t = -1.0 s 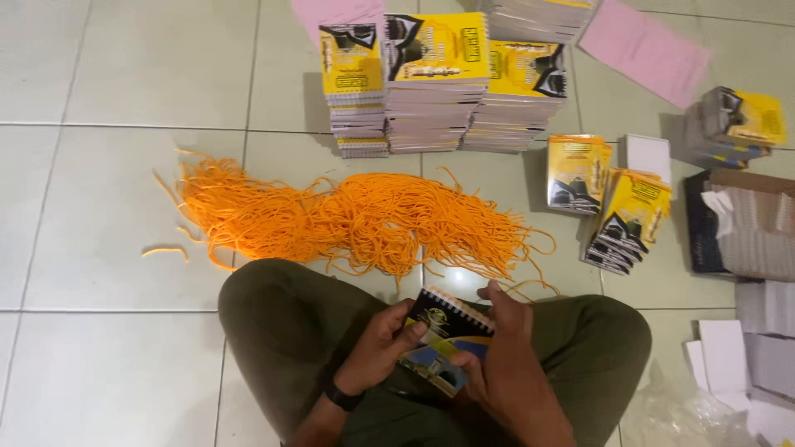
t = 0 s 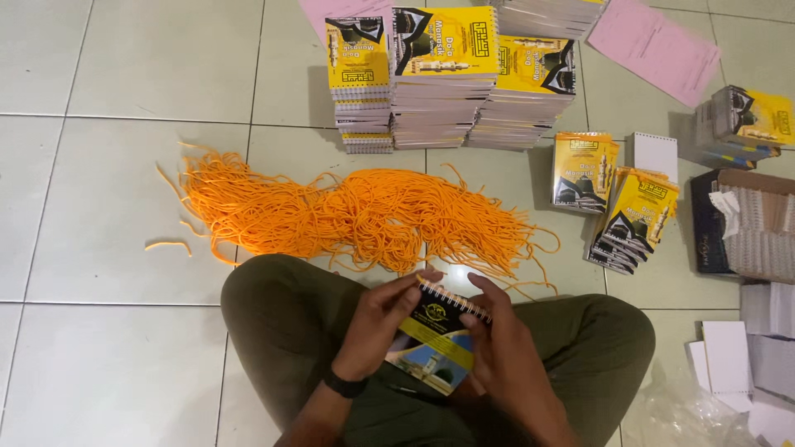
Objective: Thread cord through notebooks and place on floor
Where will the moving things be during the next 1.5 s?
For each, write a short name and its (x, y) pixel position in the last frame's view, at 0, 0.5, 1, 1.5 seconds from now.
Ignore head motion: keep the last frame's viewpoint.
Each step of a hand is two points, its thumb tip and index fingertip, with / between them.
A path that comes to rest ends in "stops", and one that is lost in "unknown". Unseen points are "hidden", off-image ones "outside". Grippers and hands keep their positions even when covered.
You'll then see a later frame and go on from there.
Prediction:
black and blue spiral notebook: (437, 338) (435, 315) (431, 260) (433, 258)
single orange cord: (452, 297) (450, 266) (412, 205) (443, 226)
left hand: (419, 293)/(435, 272) (399, 235)/(409, 239) (299, 109)/(297, 105) (272, 125)/(269, 125)
right hand: (469, 317)/(471, 276) (471, 285)/(477, 249) (465, 250)/(468, 221) (608, 276)/(592, 263)

